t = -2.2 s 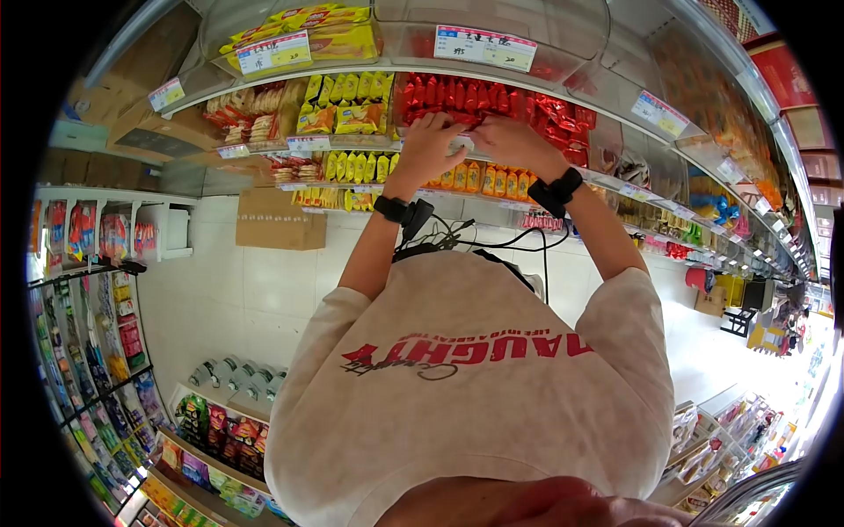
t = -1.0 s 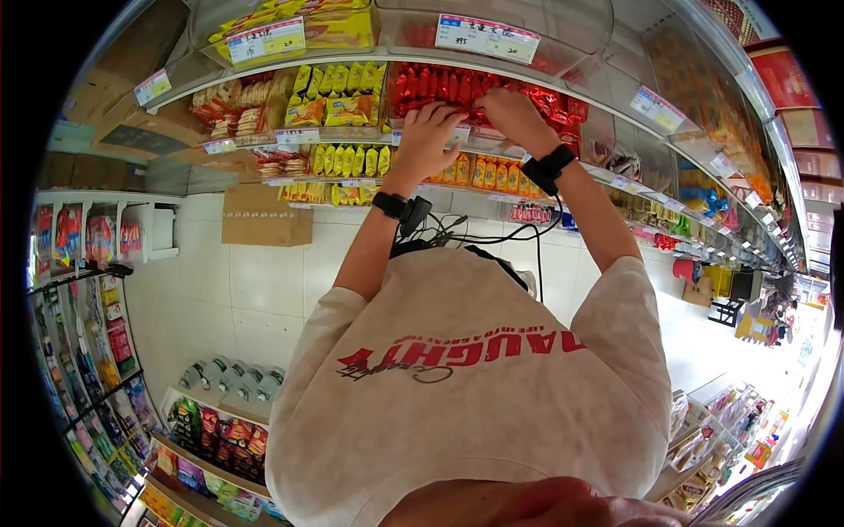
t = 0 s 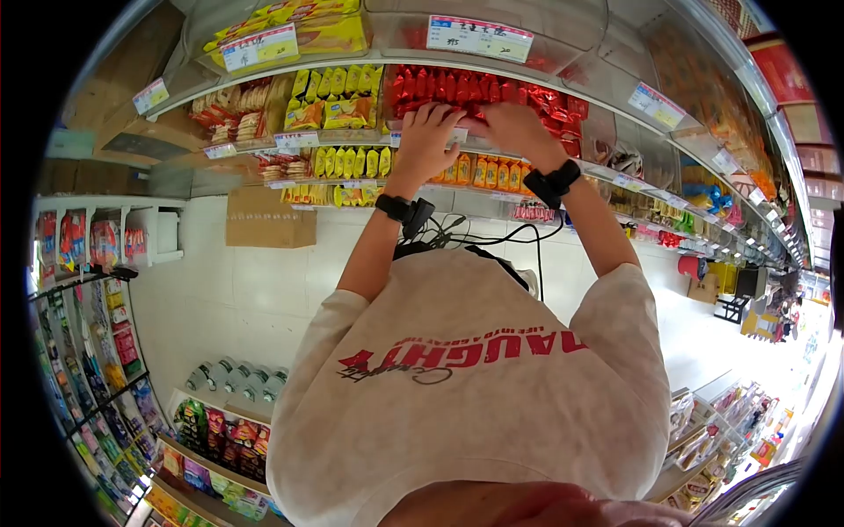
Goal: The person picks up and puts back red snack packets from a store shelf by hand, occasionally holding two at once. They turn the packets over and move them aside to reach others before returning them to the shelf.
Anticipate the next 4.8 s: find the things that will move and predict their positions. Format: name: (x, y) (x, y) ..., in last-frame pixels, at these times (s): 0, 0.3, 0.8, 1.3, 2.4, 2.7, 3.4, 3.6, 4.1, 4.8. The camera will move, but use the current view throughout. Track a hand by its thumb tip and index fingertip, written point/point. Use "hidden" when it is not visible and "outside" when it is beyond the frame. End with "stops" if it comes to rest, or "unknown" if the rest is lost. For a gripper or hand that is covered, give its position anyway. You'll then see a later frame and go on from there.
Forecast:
bunch of red snack packets: hidden hidden hidden hidden hidden hidden hidden (575, 125) (559, 159) (530, 134)
left hand: (455, 142)/(464, 112) (461, 148)/(470, 114) (459, 148)/(449, 103) (454, 145)/(424, 108) (498, 127)/(483, 106) (528, 142)/(522, 122) (548, 153)/(542, 143) (557, 148)/(553, 133) (560, 179)/(558, 155) (543, 142)/(542, 127)
right hand: (470, 126)/(487, 117) (478, 118)/(479, 112) (468, 142)/(481, 130) (588, 133)/(589, 123) (542, 126)/(544, 121) (544, 108)/(554, 91) (546, 132)/(556, 124) (571, 129)/(580, 117) (577, 175)/(578, 151) (543, 135)/(555, 129)

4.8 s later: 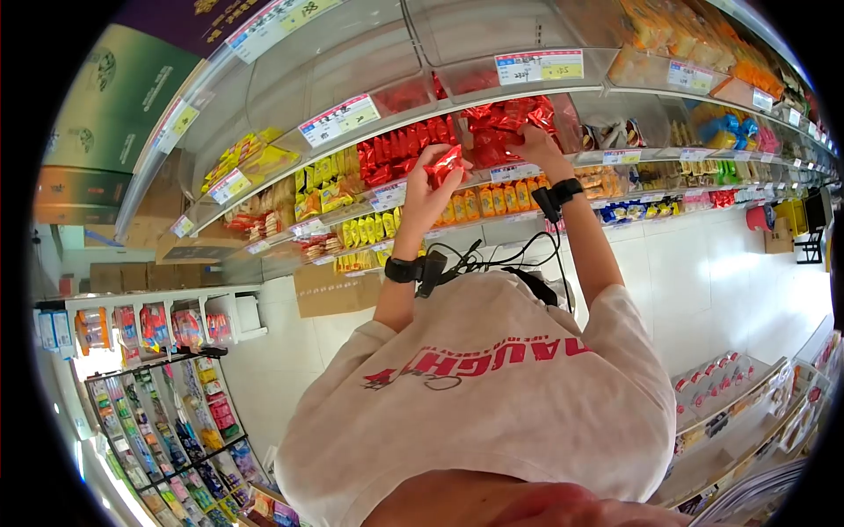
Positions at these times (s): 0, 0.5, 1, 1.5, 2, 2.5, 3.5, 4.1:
bunch of red snack packets: (446, 165) (442, 166) (456, 146) (448, 154) (424, 166) (449, 179) (431, 174) (417, 176)
left hand: (461, 166)/(458, 152) (422, 149)/(444, 151) (413, 139)/(442, 127) (454, 148)/(447, 136) (430, 158)/(424, 146) (434, 170)/(435, 161) (438, 174)/(432, 159) (426, 179)/(414, 165)
right hand: (510, 147)/(521, 135) (515, 147)/(520, 126) (478, 154)/(480, 134) (463, 166)/(472, 156) (491, 146)/(510, 135) (469, 162)/(460, 137) (493, 130)/(495, 121) (504, 123)/(519, 97)

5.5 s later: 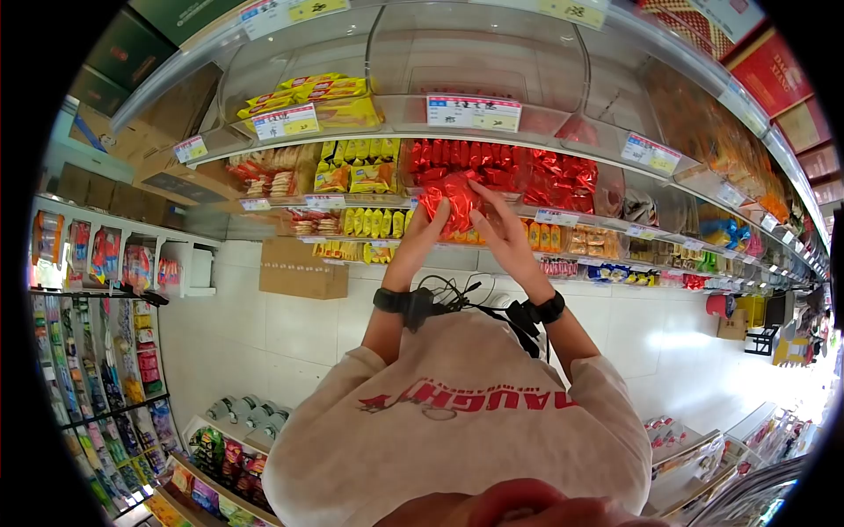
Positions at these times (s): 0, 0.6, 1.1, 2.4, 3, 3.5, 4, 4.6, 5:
bunch of red snack packets: (451, 202) (436, 206) (464, 201) (473, 165) (460, 147) hidden hidden (436, 148) (432, 137)
left hand: (449, 201)/(447, 188) (440, 207)/(435, 190) (478, 205)/(466, 182) (460, 160)/(462, 154) (451, 126)/(443, 111) (450, 108)/(442, 98) (455, 114)/(447, 109) (443, 117)/(437, 105) (429, 118)/(424, 97)
right hand: (473, 215)/(472, 183) (450, 228)/(452, 194) (491, 226)/(506, 194) (470, 181)/(489, 162) (456, 141)/(483, 126) (445, 128)/(455, 109) (435, 141)/(441, 117) (436, 139)/(442, 112) (439, 129)/(445, 106)

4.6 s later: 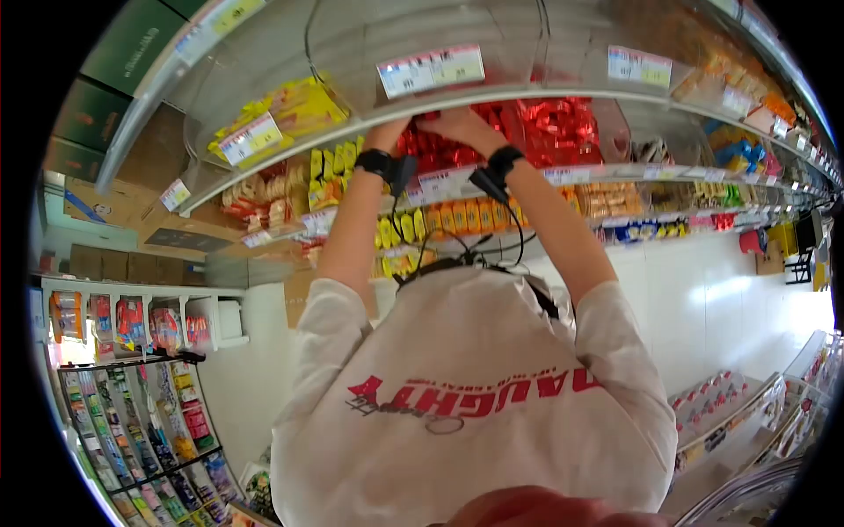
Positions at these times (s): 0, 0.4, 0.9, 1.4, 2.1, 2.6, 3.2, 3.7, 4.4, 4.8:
bunch of red snack packets: (419, 136) (411, 125) (415, 125) (416, 129) (417, 135) hidden hidden (401, 131) (401, 125) (404, 124)
left hand: (417, 102)/(409, 94) (406, 109)/(396, 90) (406, 117)/(401, 88) (395, 126)/(388, 98) (417, 128)/(411, 98) (406, 126)/(403, 109) (396, 124)/(390, 101) (418, 128)/(414, 109) (412, 136)/(406, 98) (416, 131)/(411, 100)
right hand: (416, 125)/(415, 97) (417, 115)/(417, 91) (418, 119)/(424, 95) (417, 116)/(421, 108) (424, 114)/(427, 96) (419, 100)/(423, 91) (421, 101)/(419, 94) (417, 118)/(418, 101) (426, 130)/(428, 95) (431, 133)/(432, 98)

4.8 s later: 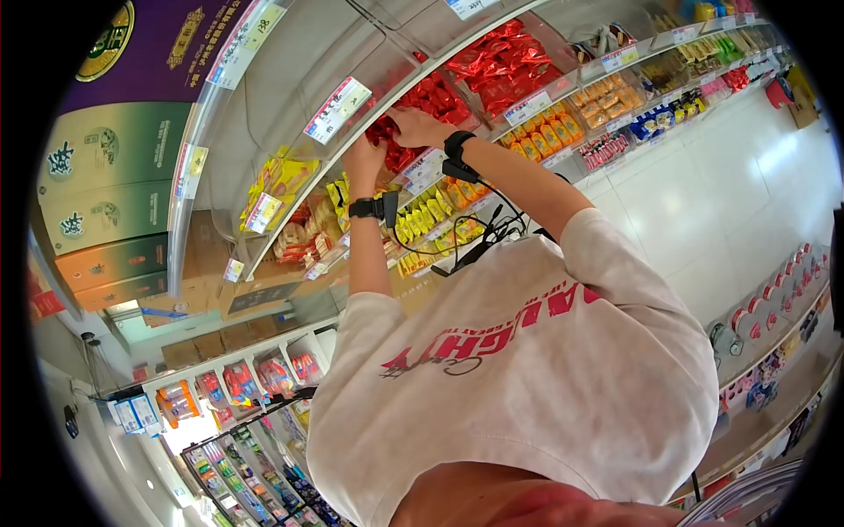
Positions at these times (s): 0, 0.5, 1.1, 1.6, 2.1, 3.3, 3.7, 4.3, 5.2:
bunch of red snack packets: hidden hidden hidden hidden (490, 90) (464, 109) (474, 113) (493, 84) (476, 127)
left hand: (384, 137)/(366, 117) (387, 134)/(363, 111) (395, 133)/(373, 105) (417, 128)/(390, 111) (466, 148)/(448, 124) (475, 108)/(459, 96) (494, 109)/(481, 90) (494, 70)/(487, 65) (494, 123)/(479, 101)
right hand: (394, 133)/(381, 106) (395, 134)/(387, 105) (423, 137)/(407, 126) (540, 93)/(531, 85) (489, 91)/(489, 76) (512, 61)/(517, 34) (527, 66)/(522, 48) (520, 92)/(506, 67) (489, 110)/(480, 101)

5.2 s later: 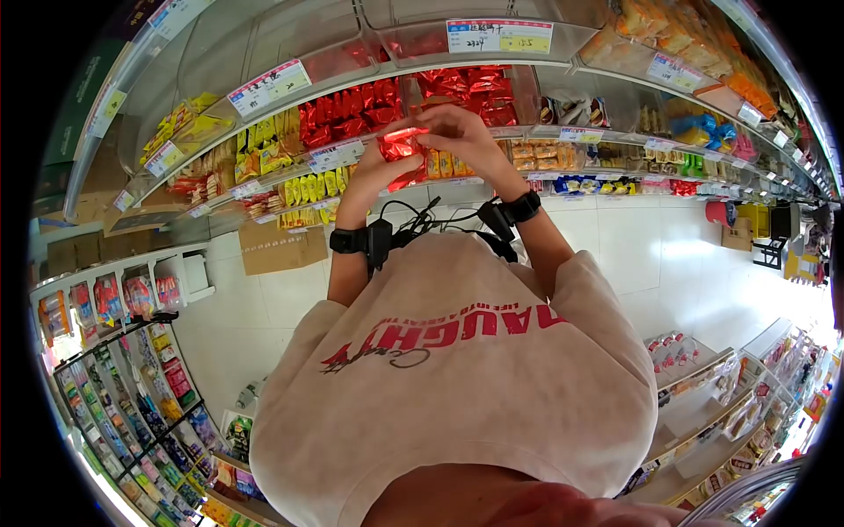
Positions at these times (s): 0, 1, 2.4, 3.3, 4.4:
bunch of red snack packets: (402, 150) (375, 148) (387, 148) (362, 157) (381, 119)
red snack packet: hidden hidden hidden (465, 94) (393, 103)
left hand: (421, 156)/(419, 122) (395, 150)/(394, 114) (400, 132)/(400, 111) (370, 140)/(370, 119) (358, 106)/(376, 100)
right hand: (423, 140)/(420, 124) (421, 102)/(423, 60) (472, 104)/(465, 89) (460, 99)/(473, 72) (399, 115)/(389, 110)

